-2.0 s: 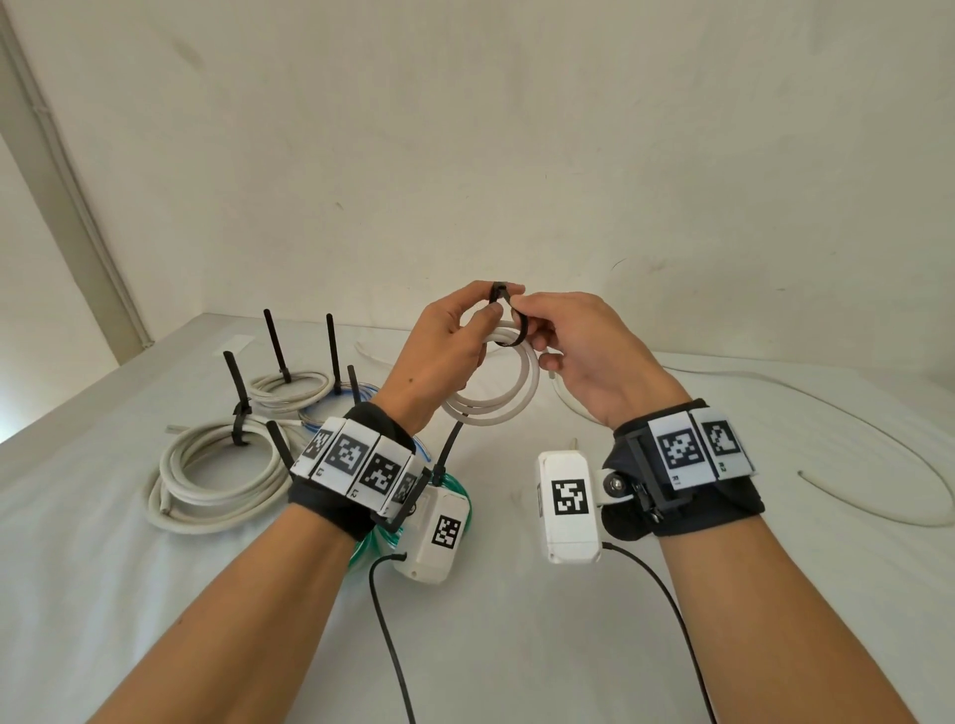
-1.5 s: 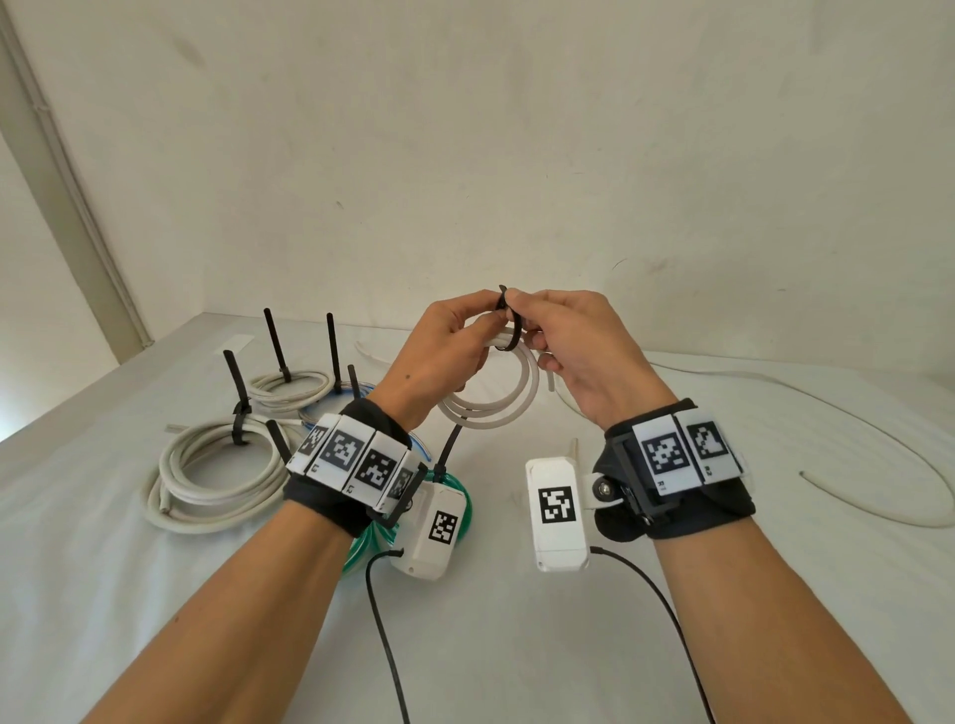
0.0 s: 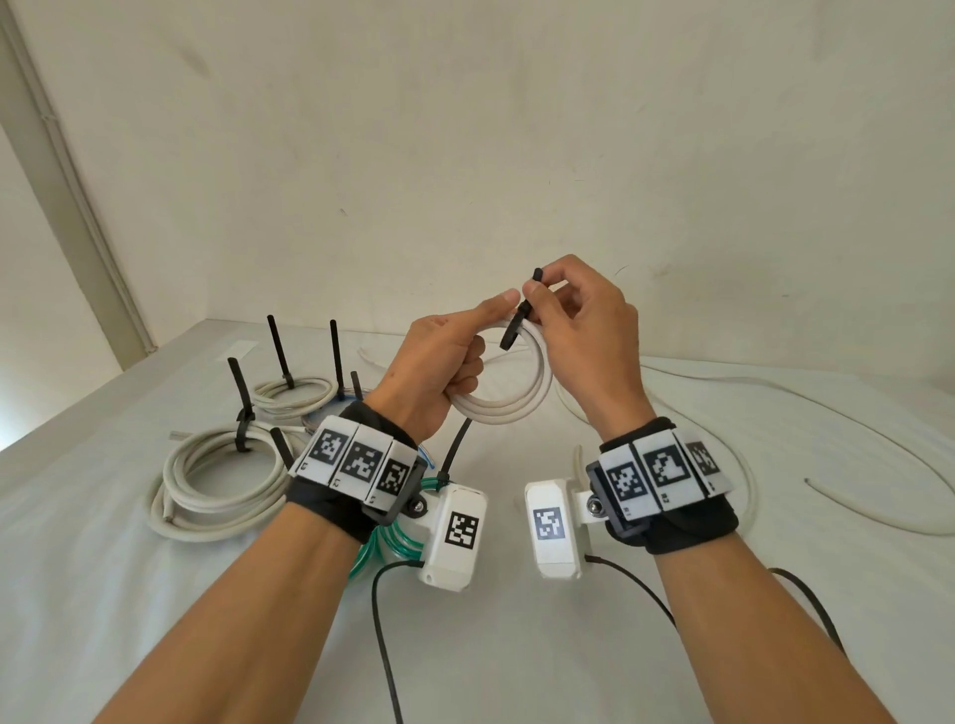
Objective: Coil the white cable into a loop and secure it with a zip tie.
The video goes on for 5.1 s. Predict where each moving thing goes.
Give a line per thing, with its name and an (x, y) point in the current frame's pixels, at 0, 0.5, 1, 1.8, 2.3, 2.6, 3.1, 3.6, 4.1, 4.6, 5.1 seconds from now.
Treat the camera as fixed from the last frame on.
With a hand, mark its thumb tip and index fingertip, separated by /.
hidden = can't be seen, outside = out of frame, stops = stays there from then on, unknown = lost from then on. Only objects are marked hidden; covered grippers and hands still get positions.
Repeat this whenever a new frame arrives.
small white cable coil: (500, 372) (508, 382) (501, 360) (504, 386) (519, 380) (528, 387) (511, 393) (521, 397) (531, 385) (529, 381) (526, 388)
black zip tie: (522, 311) (549, 298) (549, 289) (531, 288) (538, 280) (548, 288) (538, 291) (555, 303) (562, 284) (554, 284) (543, 287)
left hand: (517, 295)/(518, 321) (527, 312)/(525, 325) (497, 293)/(504, 305) (510, 309)/(493, 340) (524, 295)/(529, 323) (528, 320)/(542, 333) (524, 329)/(536, 337) (525, 338)/(530, 336) (518, 328)/(522, 331) (524, 320)/(522, 325) (525, 337)/(524, 327)
right hand: (533, 280)/(533, 292) (568, 262)/(564, 266) (537, 287)/(538, 304) (523, 295)/(527, 313) (526, 285)/(527, 300) (528, 294)/(529, 308) (521, 294)/(523, 302) (526, 305)/(532, 324) (537, 289)/(541, 300) (529, 294)/(535, 305) (521, 291)/(530, 303)

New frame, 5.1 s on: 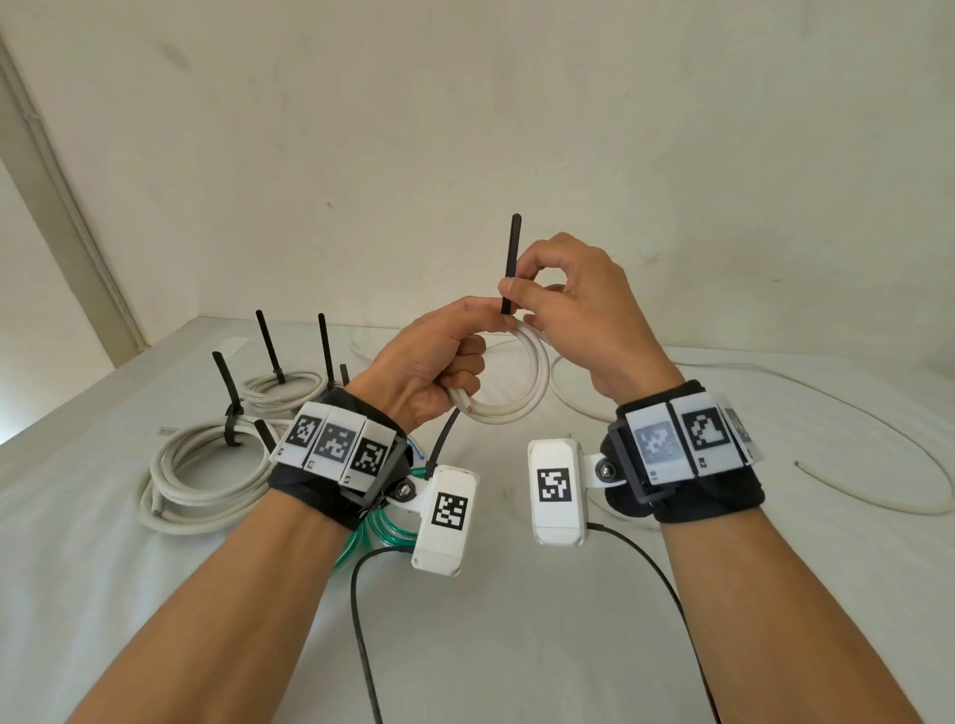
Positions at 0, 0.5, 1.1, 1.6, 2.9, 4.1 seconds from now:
small white cable coil: (498, 372) (468, 360) (471, 312) (454, 406) stops
black zip tie: (510, 269) (497, 253) (504, 236) (485, 356) stops
white cable: (731, 455) (731, 455) (731, 455) (731, 455) (587, 451) (509, 326)
left hand: (509, 325)/(507, 314) (489, 310)/(488, 297) (435, 301)/(443, 307) (407, 289)/(423, 295) (529, 325)/(542, 345) (458, 284)/(486, 298)
right hand: (502, 278)/(511, 290) (486, 265)/(490, 274) (511, 317)/(513, 314) (495, 387)/(502, 403) (572, 444)/(592, 444) (559, 291)/(583, 279)

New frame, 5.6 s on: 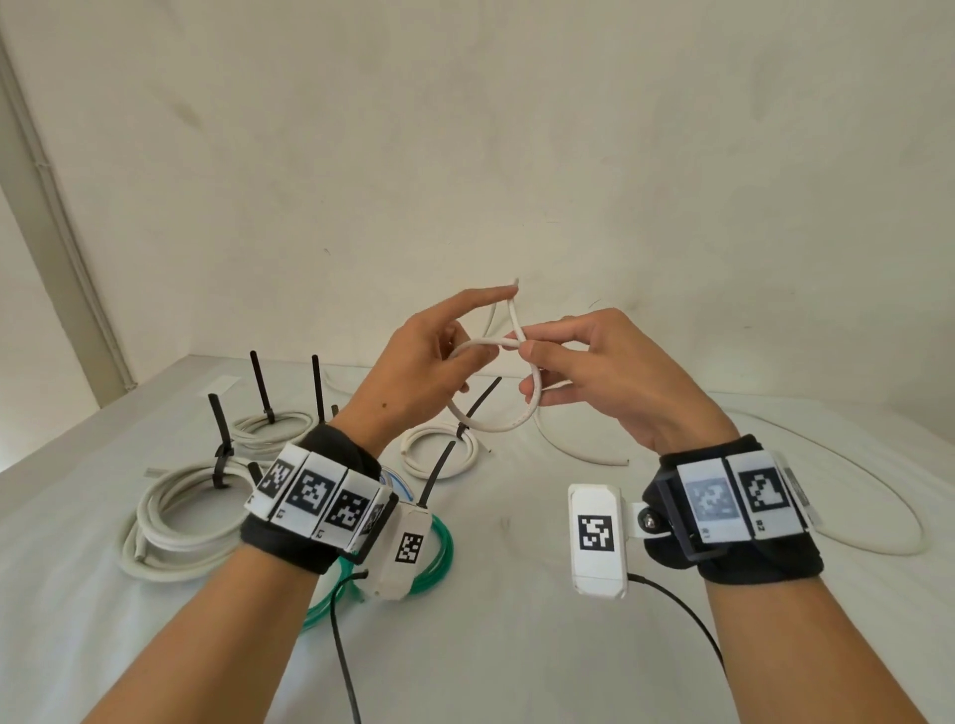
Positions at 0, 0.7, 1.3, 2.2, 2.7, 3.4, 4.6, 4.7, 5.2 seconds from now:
white cable: (497, 379) (498, 352) (503, 365) (496, 332) (499, 336) (480, 345) (500, 338) (501, 323) (495, 310)
left hand: (494, 343)/(512, 279) (483, 322)/(486, 336) (479, 327)/(471, 341) (481, 303)/(488, 314) (497, 288)/(487, 335) (491, 330)/(500, 343) (509, 318)/(461, 291) (506, 304)/(466, 298) (485, 283)/(493, 290)
right hand: (525, 345)/(511, 343) (521, 325)/(502, 306) (507, 316)/(512, 356) (538, 292)/(507, 339) (537, 288)/(500, 323) (520, 281)/(510, 317) (523, 275)/(524, 326) (544, 261)/(536, 312) (554, 270)/(533, 311)

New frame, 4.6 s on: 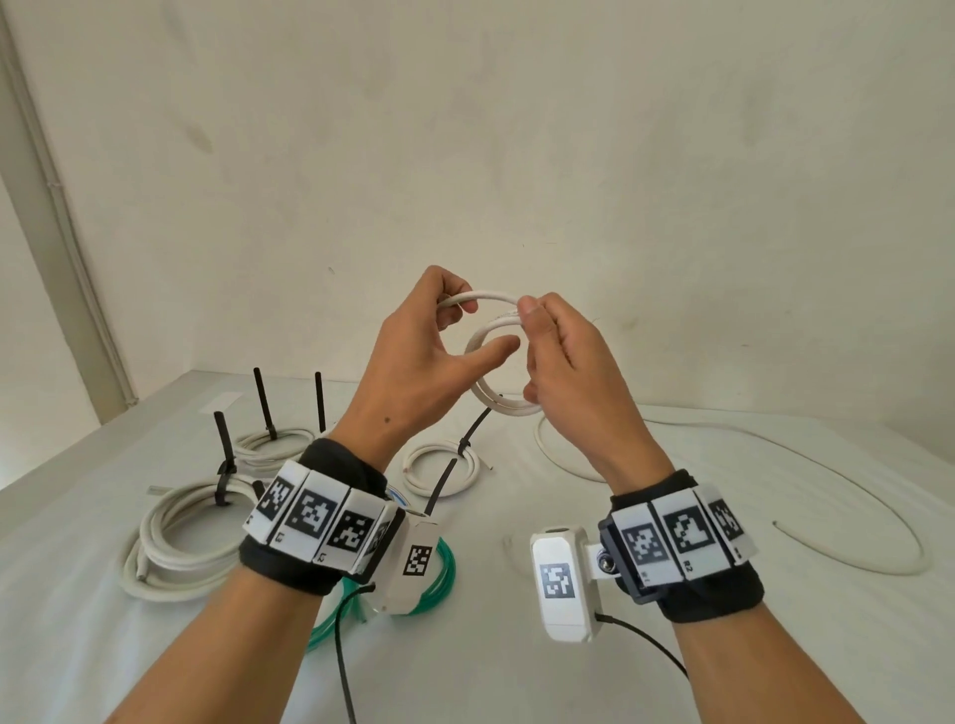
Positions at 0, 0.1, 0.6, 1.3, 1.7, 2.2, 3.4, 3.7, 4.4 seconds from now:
white cable: (504, 360) (505, 345) (500, 332) (471, 337) (504, 344) (486, 375) (505, 378) (507, 413) (522, 368)
left hand: (513, 339)/(466, 313) (509, 326)/(470, 319) (489, 306)/(496, 312) (483, 304)/(469, 304) (501, 287)/(489, 322) (484, 317)/(465, 350) (499, 348)/(500, 361) (481, 310)/(481, 286) (508, 309)/(522, 352)
right hand: (526, 298)/(528, 347) (547, 284)/(539, 334) (556, 293)/(536, 333) (509, 316)/(463, 347) (535, 302)/(505, 340) (525, 315)/(503, 350) (543, 306)/(529, 363) (515, 324)/(538, 379) (542, 289)/(551, 351)

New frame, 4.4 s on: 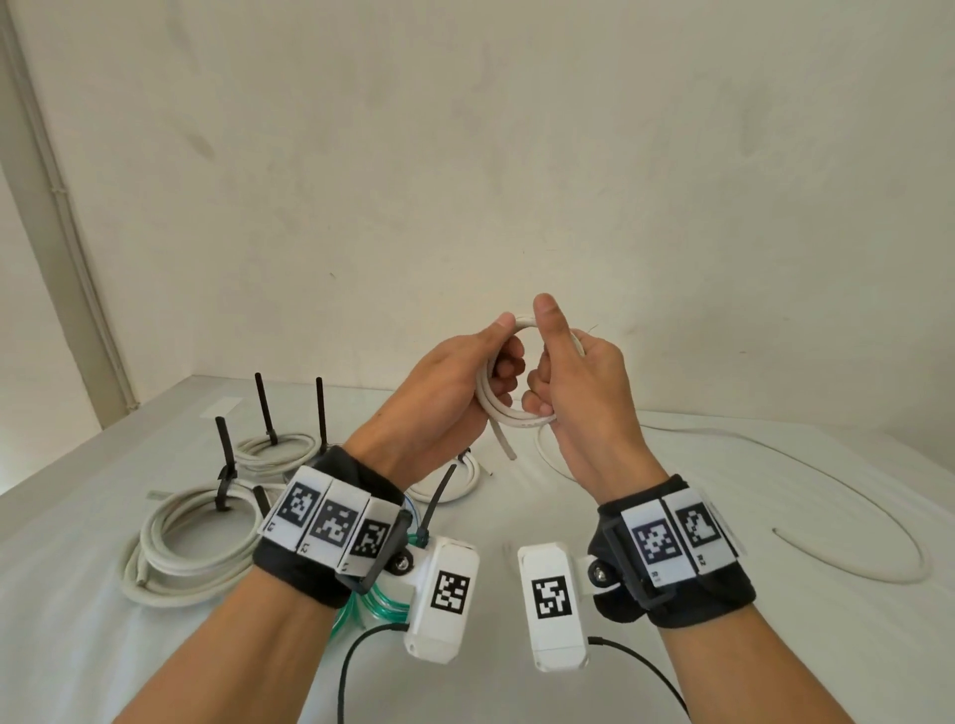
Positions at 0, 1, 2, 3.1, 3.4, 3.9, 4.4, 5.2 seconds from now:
white cable: (522, 375) (495, 375) (467, 396) (442, 396) (449, 396) (476, 407) (491, 432) (500, 444)
white zip tie: hidden hidden (545, 577) (541, 306) (491, 336) (491, 354) (510, 356) (531, 366)
left hand: (509, 317)/(522, 359) (486, 312)/(478, 341) (468, 334)/(441, 358) (428, 334)/(428, 372) (415, 328)/(433, 369) (460, 344)/(490, 355) (496, 356)/(529, 346) (510, 369)/(537, 386)
right hand: (542, 297)/(551, 358) (509, 326)/(519, 365) (519, 556)/(544, 553) (546, 290)/(544, 299) (507, 313)/(509, 322) (500, 347)/(499, 357) (533, 345)/(509, 357) (551, 339)/(526, 360)

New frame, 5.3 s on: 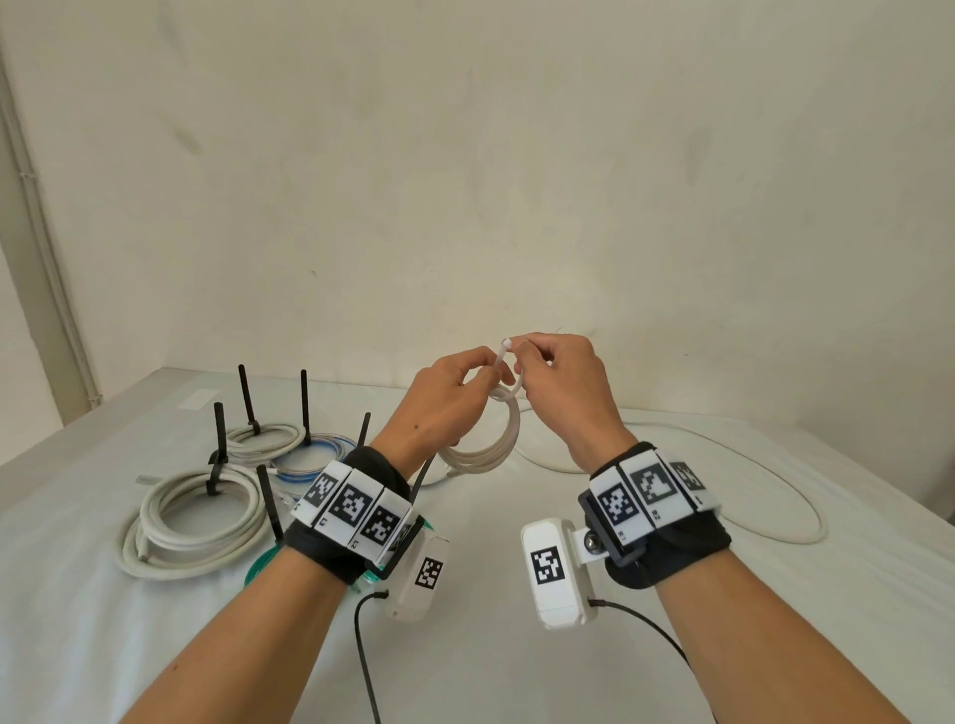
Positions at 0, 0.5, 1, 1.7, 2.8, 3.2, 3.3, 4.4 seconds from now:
white cable: (480, 428) (474, 431) (472, 437) (462, 437) hidden hidden hidden (474, 428)
white zip tie: (507, 363) (504, 372) (507, 379) (497, 384) (504, 384) (500, 385) (502, 385) (493, 379)
left hand: (490, 365)/(511, 380) (488, 368)/(503, 390) (484, 369)/(497, 386) (477, 371)/(482, 390) (481, 369)/(481, 385) (481, 370)/(480, 386) (484, 369)/(485, 386) (495, 353)/(507, 364)
right hand: (525, 338)/(503, 357) (523, 348)/(508, 375) (524, 353)/(505, 378) (515, 357)/(499, 377) (521, 362)/(509, 370) (511, 363)/(504, 374) (507, 365)/(505, 377) (507, 344)/(511, 355)

